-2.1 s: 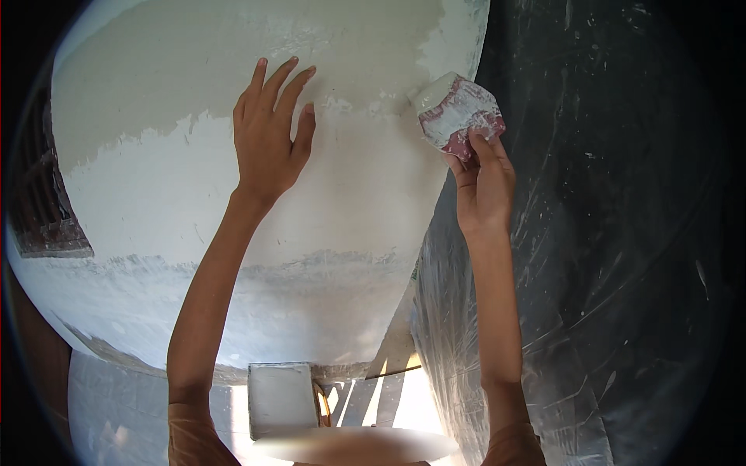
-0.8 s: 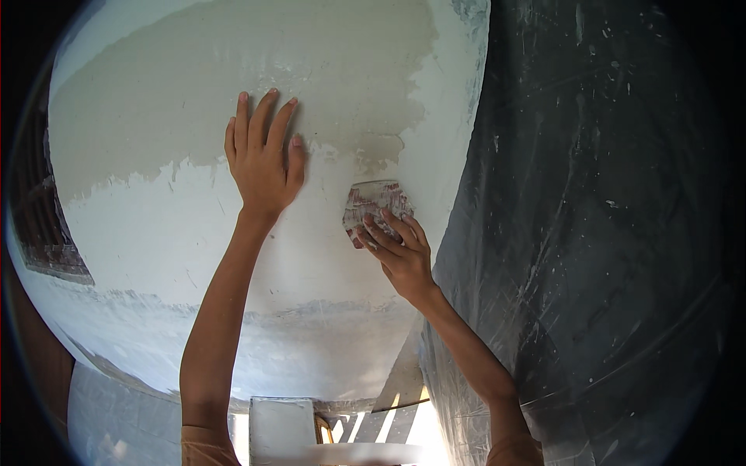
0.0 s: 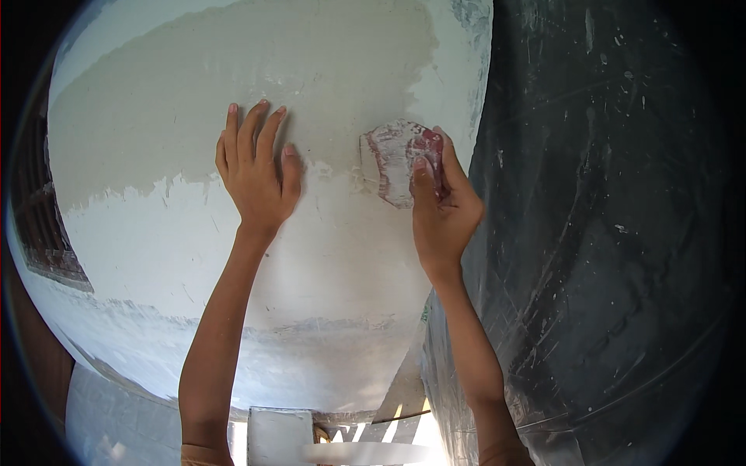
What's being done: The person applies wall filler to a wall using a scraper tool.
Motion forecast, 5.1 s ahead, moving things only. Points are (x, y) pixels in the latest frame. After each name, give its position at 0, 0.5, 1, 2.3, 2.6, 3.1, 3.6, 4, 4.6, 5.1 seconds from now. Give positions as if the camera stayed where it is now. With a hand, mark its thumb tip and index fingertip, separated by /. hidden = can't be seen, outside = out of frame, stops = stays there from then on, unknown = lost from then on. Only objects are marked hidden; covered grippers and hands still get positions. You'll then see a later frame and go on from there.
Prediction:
red plastic scraper smeared with filler: (402, 163) (421, 157) (430, 148) (466, 160) (447, 148) (426, 125) (399, 147) (417, 148) (451, 129) (392, 135)
right hand: (432, 165)/(452, 135) (426, 166)/(449, 138) (448, 152)/(470, 128) (472, 158)/(492, 141) (458, 149)/(477, 128) (446, 121)/(459, 96) (421, 143)/(433, 116) (440, 150)/(455, 125) (469, 130)/(486, 107) (429, 128)/(443, 105)

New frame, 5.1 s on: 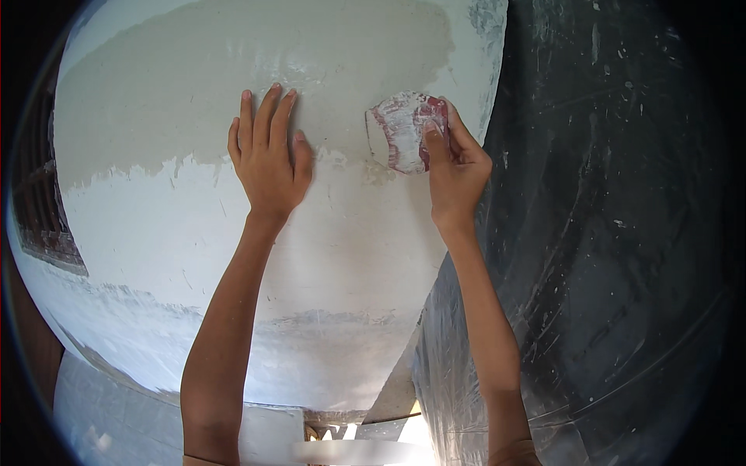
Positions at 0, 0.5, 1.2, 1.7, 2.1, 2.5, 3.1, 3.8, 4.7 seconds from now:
red plastic scraper smeared with filler: (407, 132) (446, 138) (411, 143) (427, 148) (424, 137) (449, 142) (458, 143) (461, 116) (416, 136)
left hand: (295, 135)/(290, 94) (294, 138)/(292, 97) (301, 137)/(301, 97) (306, 143)/(312, 103) (305, 143)/(311, 102) (306, 144)/(310, 106) (302, 144)/(303, 106) (298, 143)/(297, 106) unknown
right hand: (443, 128)/(457, 107) (458, 142)/(474, 122) (444, 142)/(460, 122) (449, 146)/(462, 128) (453, 140)/(464, 121) (467, 145)/(476, 129) (477, 146)/(487, 130) (470, 117)/(484, 98) (451, 133)/(464, 114)

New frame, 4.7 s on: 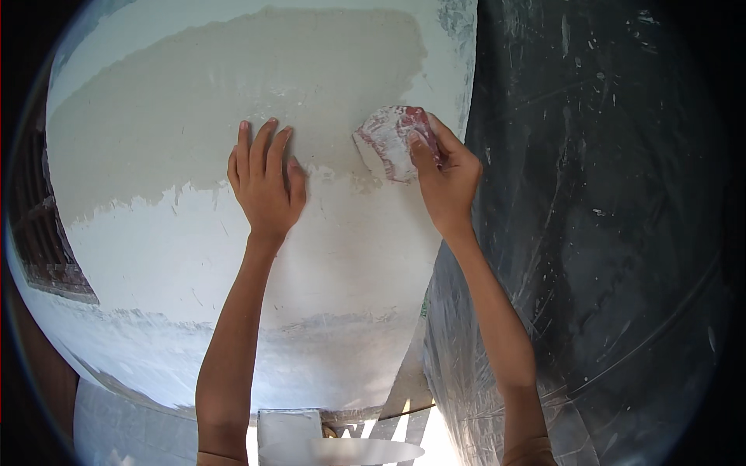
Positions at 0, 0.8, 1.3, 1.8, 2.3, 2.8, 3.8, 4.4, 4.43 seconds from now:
red plastic scraper smeared with filler: (395, 143) (395, 140) (398, 154) (442, 163) (373, 214) (357, 353) (302, 459) outside outside
right hand: (429, 137)/(440, 117) (424, 135)/(432, 115) (424, 152)/(432, 132) (465, 160)/(478, 138) (397, 211)/(413, 178) (371, 354)/(382, 331) (305, 457)/(308, 450) outside/(291, 465) outside

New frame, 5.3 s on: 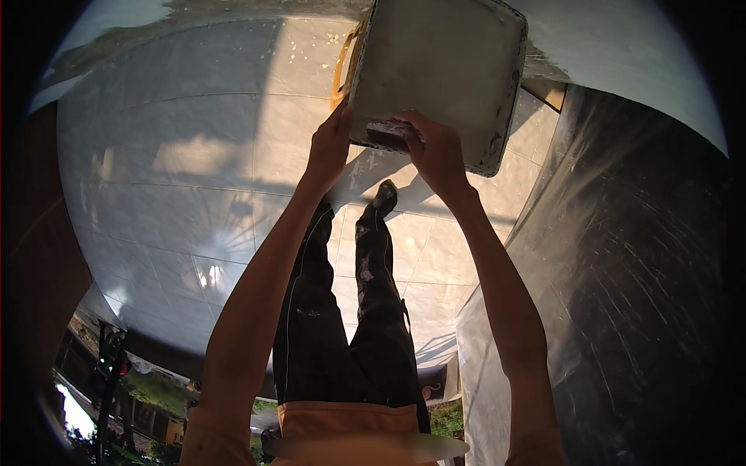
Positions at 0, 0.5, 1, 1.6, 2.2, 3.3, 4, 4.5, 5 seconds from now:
red plastic scraper smeared with filler: (389, 132) (407, 126) (482, 97) hidden hidden hidden hidden hidden hidden
left hand: (349, 108)/(352, 98) (349, 110)/(352, 96) (339, 82)/(333, 63) unknown
right hand: (404, 130)/(398, 113) (417, 116)/(407, 99) (518, 91)/(511, 75) unknown

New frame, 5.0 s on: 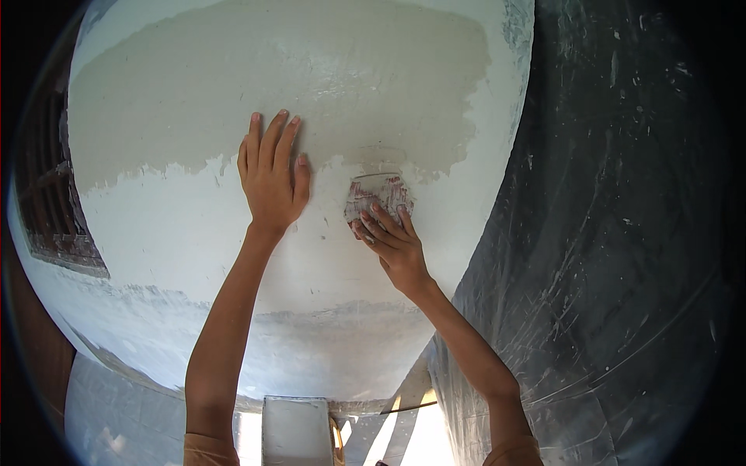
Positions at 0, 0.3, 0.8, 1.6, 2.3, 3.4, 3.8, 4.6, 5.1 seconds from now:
red plastic scraper smeared with filler: (378, 203) (416, 193) (454, 155) (450, 139) (460, 157) (489, 166) (478, 162) (462, 158) (495, 167)
left hand: (293, 156)/(291, 117) (299, 141)/(299, 102) (295, 138)/(290, 101) (296, 138)/(291, 103) (294, 142)/(292, 107) (293, 143)/(291, 110) (291, 143)/(288, 111) (289, 142)/(283, 109) (292, 144)/(290, 111)
right hand: (371, 239)/(354, 228) (428, 214)/(434, 185) (470, 158)/(486, 131) (465, 143)/(482, 116) (465, 162)/(483, 137) (502, 173)/(517, 154) (493, 166)/(506, 150) (478, 164)/(493, 146) (503, 172)/(518, 159)

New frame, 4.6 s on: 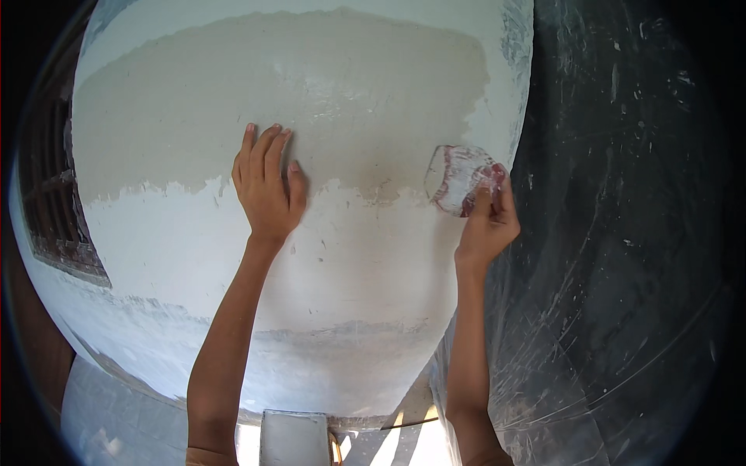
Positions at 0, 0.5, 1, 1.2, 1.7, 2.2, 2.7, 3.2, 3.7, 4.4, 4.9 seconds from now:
red plastic scraper smeared with filler: (464, 181) (497, 189) (412, 186) (500, 193) (455, 178) (417, 176) (495, 180) (460, 168) (426, 178) (422, 175) (467, 161)
right hand: (480, 187)/(495, 168) (505, 195)/(520, 181) (441, 189)/(457, 167) (507, 199)/(518, 186) (474, 186)/(491, 167) (445, 179)/(463, 159) (500, 184)/(515, 168) (477, 175)/(490, 157) (454, 182)/(471, 163) (452, 176)/(468, 157) (476, 163)/(492, 142)

